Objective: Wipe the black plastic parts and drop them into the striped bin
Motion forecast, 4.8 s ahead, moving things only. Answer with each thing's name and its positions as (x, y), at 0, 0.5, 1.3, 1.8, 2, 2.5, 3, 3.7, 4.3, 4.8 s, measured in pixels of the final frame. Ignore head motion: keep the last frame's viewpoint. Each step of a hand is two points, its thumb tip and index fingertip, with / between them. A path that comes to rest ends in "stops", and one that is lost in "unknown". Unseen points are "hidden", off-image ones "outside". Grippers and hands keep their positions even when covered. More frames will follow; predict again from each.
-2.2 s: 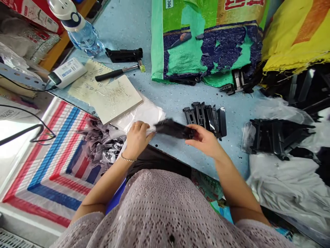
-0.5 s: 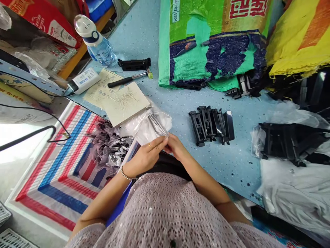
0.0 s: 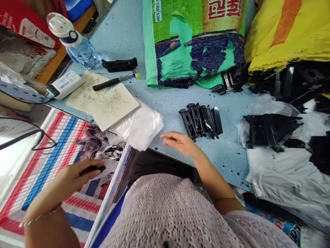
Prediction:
black plastic part: (187, 124) (188, 126) (152, 116) (155, 128) (150, 127) (111, 160) hidden hidden hidden hidden
black plastic part: (196, 120) (196, 120) (196, 120) (196, 120) (196, 120) (196, 120) (178, 115) (155, 118) (148, 139) (153, 132)
clear plastic bag: (143, 127) (143, 127) (143, 131) (145, 126) (145, 127) (112, 157) hidden hidden hidden hidden
left hand: (99, 169)/(105, 161) (128, 158)/(126, 160) (136, 128)/(141, 127) (147, 148)/(157, 137) (153, 151)/(162, 140) (116, 162)/(119, 152) (137, 153)/(139, 152) (138, 126)/(141, 126) (128, 132)/(133, 118) (158, 152)/(165, 136)
right hand: (166, 141)/(160, 138) (184, 119)/(178, 121) (154, 130)/(152, 123) (159, 130)/(154, 136) (155, 140)/(156, 128) (189, 126)/(179, 119) (187, 123)/(187, 115) (157, 129)/(153, 123) (154, 147)/(150, 135) (154, 152)/(150, 143)

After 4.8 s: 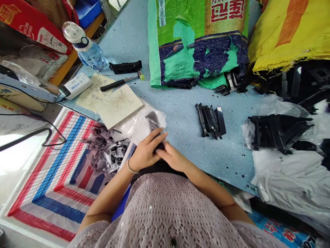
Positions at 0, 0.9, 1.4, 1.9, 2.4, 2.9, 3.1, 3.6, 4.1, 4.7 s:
black plastic part: (204, 120) (197, 119) (183, 118) (153, 116) (152, 137) (161, 133) (156, 127) (111, 159) hidden hidden
black plastic part: (218, 121) (218, 121) (218, 121) (218, 121) (218, 121) (218, 121) (218, 121) (218, 121) (202, 119) (190, 120)
clear plastic bag: hidden (149, 126) (151, 125) (145, 131) (150, 125) (147, 127) (150, 127) (111, 160) hidden hidden
left hand: (160, 151)/(167, 134) (132, 149)/(131, 152) (150, 130)/(151, 130) (143, 125)/(140, 126) (135, 126)/(142, 116) (142, 143)/(147, 132) (154, 153)/(164, 145) (108, 151)/(110, 152) (130, 141)/(127, 141) (148, 125)/(147, 126)
right hand: (156, 149)/(153, 141) (197, 130)/(204, 116) (184, 132)/(180, 125) (157, 127)/(153, 125) (164, 138)/(157, 145) (168, 136)/(155, 143) (160, 141)/(158, 142) (205, 125)/(200, 119) (204, 124)/(195, 126) (190, 132)/(190, 124)

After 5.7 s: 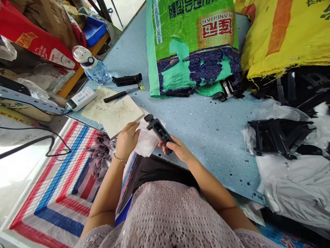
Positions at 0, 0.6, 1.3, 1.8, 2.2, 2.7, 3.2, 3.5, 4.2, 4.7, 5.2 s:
black plastic part: hidden hidden hidden hidden hidden hidden hidden (196, 110) (189, 130) (178, 139) (183, 153)
black plastic part: hidden hidden hidden hidden hidden hidden hidden hidden (202, 117) (202, 117) (199, 124)
clear plastic bag: (146, 138) (154, 133) (110, 157) hidden hidden hidden hidden hidden hidden hidden hidden
green woven sack: (193, 47) (193, 47) (193, 47) (193, 47) (193, 47) (197, 27) (200, 10) (193, 47) stops
left hand: (137, 130)/(141, 123) (161, 154)/(167, 140) (108, 155)/(109, 148) (127, 158)/(126, 161) (172, 107)/(172, 106) unknown
right hand: (164, 143)/(158, 139) (160, 152)/(159, 139) (163, 148)/(160, 145) (178, 142)/(176, 140) (204, 96)/(203, 91) unknown

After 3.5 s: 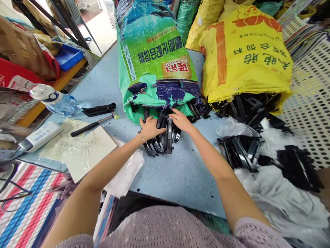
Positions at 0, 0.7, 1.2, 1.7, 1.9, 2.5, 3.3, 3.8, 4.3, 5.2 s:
black plastic part: (169, 136) (157, 169) (152, 173) (159, 187) stops
black plastic part: hidden (171, 149) (171, 149) (169, 158) (160, 174) (138, 176) (156, 179) (158, 211) stops
black plastic part: hidden (177, 146) (177, 146) (177, 146) (177, 146) (177, 146) (184, 131) (147, 169) hidden hidden
black plastic part: hidden (142, 155) (142, 155) (142, 155) (142, 155) (142, 155) (142, 155) (142, 155) (142, 155) (149, 182)
left hand: (164, 128)/(158, 126) (162, 173)/(154, 150) (154, 168)/(154, 162) (161, 165)/(160, 149) (159, 164)/(163, 155) (143, 168)/(140, 153) (159, 171)/(155, 165) (150, 171)/(145, 152) unknown
right hand: (170, 116)/(167, 115) (166, 155)/(166, 161) (157, 178)/(162, 179) (170, 154)/(173, 159) (164, 161)/(168, 165) (149, 160)/(152, 164) (186, 135)/(187, 130) (154, 160)/(157, 163) (147, 180)/(153, 182) (154, 163)/(157, 159)

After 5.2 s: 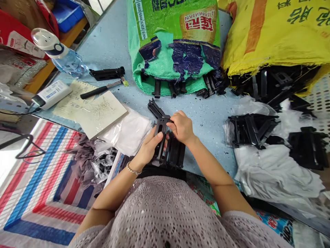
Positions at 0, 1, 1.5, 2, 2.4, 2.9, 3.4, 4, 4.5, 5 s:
black plastic part: (179, 154) (179, 154) (179, 154) (183, 140) (195, 128) stops
black plastic part: (173, 153) (173, 153) (173, 153) (177, 145) (190, 131) stops
black plastic part: hidden (173, 152) (173, 152) (174, 147) (185, 133) stops
black plastic part: (165, 111) (165, 111) (165, 111) (165, 111) (182, 133) (165, 134) stops
black plastic part: (162, 138) (159, 140) (165, 136) (172, 131) (172, 131) (172, 131) (172, 131) (172, 131) (172, 131) (167, 136)
black plastic part: (156, 110) (163, 113) (156, 136) (152, 139) (158, 134) (159, 131) (146, 118) (130, 143) (120, 136) hidden
clear plastic bag: hidden hidden hidden hidden (132, 131) (130, 127) (132, 136) (132, 130) (125, 136) (92, 158)
left hand: (161, 132)/(166, 131) (160, 131)/(156, 122) (154, 124)/(159, 132) (155, 132)/(155, 130) (158, 121)/(166, 125) (140, 135)/(139, 136) (131, 132)/(129, 131) (113, 136)/(119, 121) (135, 169)/(144, 156) (103, 159)/(100, 160)
right hand: (167, 123)/(169, 124) (168, 118)/(164, 115) (162, 122)/(163, 129) (175, 152)/(177, 136) (191, 131)/(190, 116) (173, 137)/(170, 132) (144, 131)/(142, 130) (144, 148)/(139, 150) (137, 156)/(132, 153) (175, 127)/(164, 126)

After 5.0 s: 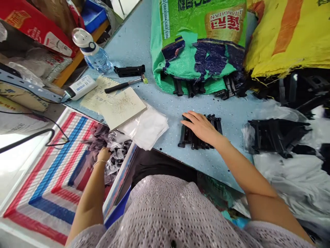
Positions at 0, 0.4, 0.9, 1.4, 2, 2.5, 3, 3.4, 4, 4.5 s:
black plastic part: (195, 128) (195, 128) (195, 128) (195, 128) (195, 128) (195, 128) (191, 128) (182, 126) (156, 120) (159, 135)
black plastic part: (185, 134) (184, 110) (178, 117) (168, 122) (159, 128) (149, 128) hidden hidden hidden hidden
clear plastic bag: (150, 128) (150, 128) (153, 128) (150, 129) (149, 127) (147, 129) (100, 140) hidden hidden hidden
left hand: (118, 151)/(116, 151) (138, 148)/(141, 149) (150, 127)/(149, 129) (138, 129)/(146, 127) (150, 144)/(158, 133) (154, 158)/(160, 147) (111, 143)/(109, 142) (145, 139)/(147, 139) (142, 128)/(147, 127) (140, 129)/(146, 125)
right hand: (193, 125)/(181, 123) (188, 117)/(184, 110) (182, 121)/(171, 122) (172, 128)/(162, 129) (163, 132)/(158, 140) (157, 149)/(152, 145) (195, 135)/(199, 131) (188, 133)/(187, 129) (160, 128)/(158, 128) (162, 140)/(157, 143)

